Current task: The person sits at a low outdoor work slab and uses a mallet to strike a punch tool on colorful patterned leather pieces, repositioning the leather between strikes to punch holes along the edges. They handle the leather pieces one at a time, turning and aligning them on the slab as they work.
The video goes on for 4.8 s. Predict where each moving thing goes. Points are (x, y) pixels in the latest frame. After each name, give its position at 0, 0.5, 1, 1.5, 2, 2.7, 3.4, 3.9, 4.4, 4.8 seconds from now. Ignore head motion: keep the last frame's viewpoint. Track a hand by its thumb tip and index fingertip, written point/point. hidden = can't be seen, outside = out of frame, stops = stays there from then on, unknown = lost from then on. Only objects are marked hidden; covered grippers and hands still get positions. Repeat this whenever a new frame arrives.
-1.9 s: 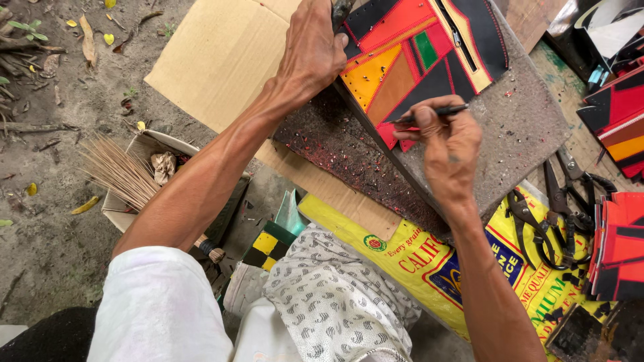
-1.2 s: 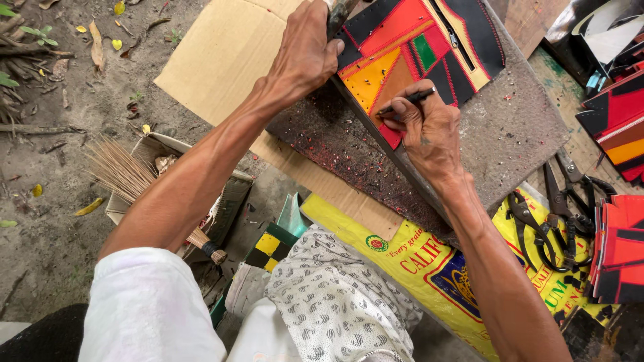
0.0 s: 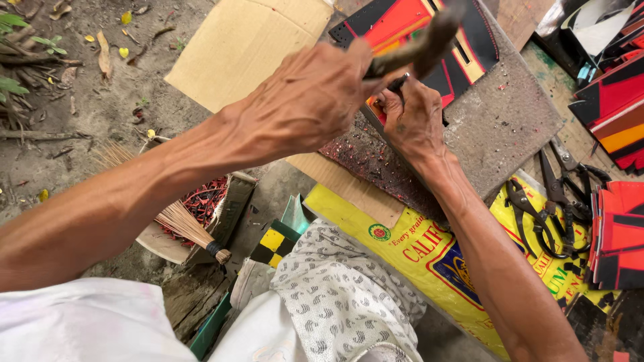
ball-peen hammer: (408, 54) (403, 52) (374, 69) (352, 81) (360, 92) (356, 93) (355, 99) (358, 101) (365, 98) (401, 69)
black metal hole punch: (394, 85) (390, 85) (387, 86) (395, 87) (408, 95) (402, 97) (417, 113) (426, 106) (437, 104) (439, 97)
colorful patchwork leather panel with zipper: (423, 45) (423, 45) (423, 45) (423, 45) (423, 45) (423, 45) (423, 45) (423, 45) (416, 57) (414, 69)
left hand: (386, 69)/(358, 57) (377, 81)/(351, 65) (401, 27)/(397, 5) (338, 104)/(313, 100) (341, 115)/(323, 112) (337, 117)/(317, 113) (335, 124)/(313, 117) (338, 121)/(313, 120) (343, 121)/(324, 119) (380, 121)/(365, 90)
right hand: (379, 86)/(387, 92) (377, 87)/(382, 88) (372, 84)/(381, 90) (383, 88)/(385, 90) (401, 92)/(402, 99) (393, 96)/(395, 100) (403, 110)/(403, 117) (422, 100)/(420, 105) (434, 97)/(430, 102) (444, 87)/(436, 93)

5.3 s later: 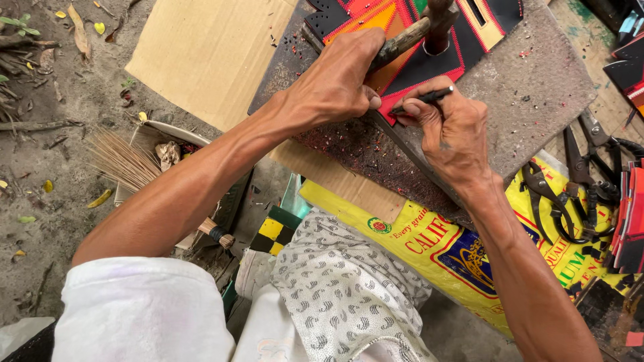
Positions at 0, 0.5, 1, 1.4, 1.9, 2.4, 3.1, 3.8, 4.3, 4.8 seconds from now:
ball-peen hammer: (404, 40) (406, 39) (390, 22) (411, 69) (435, 16) (402, 64) (356, 61) (359, 69) (359, 69) (412, 15)
black metal hole punch: (423, 100) (420, 99) (413, 88) (409, 83) (405, 80) (399, 82) (400, 82) (415, 78) (414, 79) (405, 77)
colorful patchwork leather panel with zipper: (413, 55) (414, 56) (414, 40) stops
left hand: (377, 98)/(366, 62) (378, 97)/(367, 61) (365, 58)/(340, 50) (391, 97)/(357, 79) (424, 51)/(417, 27) (368, 98)/(340, 82) (342, 86)/(313, 81) (343, 97)/(314, 91) (341, 99)/(314, 92) (367, 74)/(339, 58)
right hand: (411, 97)/(411, 102) (407, 95)/(411, 99) (396, 88)/(401, 94) (393, 83)/(400, 82) (392, 83)/(400, 86) (383, 86)/(393, 84) (388, 89)/(399, 85) (403, 77)/(403, 84) (400, 77)/(402, 86) (387, 78)/(399, 82)

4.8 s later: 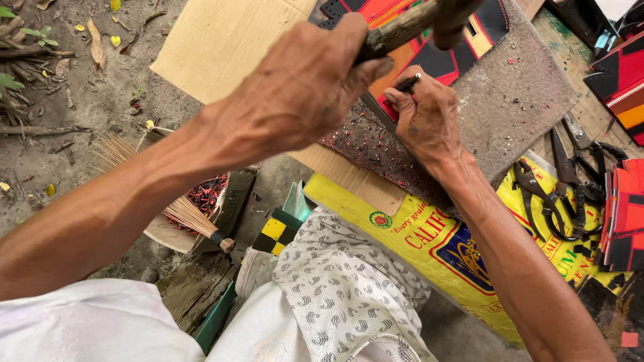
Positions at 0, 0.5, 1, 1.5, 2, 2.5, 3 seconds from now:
ball-peen hammer: (413, 24) (407, 57) (405, 45) (403, 48) (379, 46) (354, 65) (357, 66)
black metal hole punch: (404, 84) (402, 82) (398, 83) (398, 83) (394, 85) (417, 80) (412, 82)
left hand: (372, 74)/(347, 61) (398, 76)/(367, 60) (378, 85)/(346, 74) (378, 76)/(345, 72) (359, 79)/(325, 75) (337, 91)/(311, 86) (339, 92)/(311, 87)
right hand: (388, 86)/(399, 89) (388, 85)/(393, 84) (383, 89)/(391, 85) (384, 87)/(393, 88) (382, 91)/(392, 81) (405, 75)/(410, 86) (399, 81)/(403, 87)

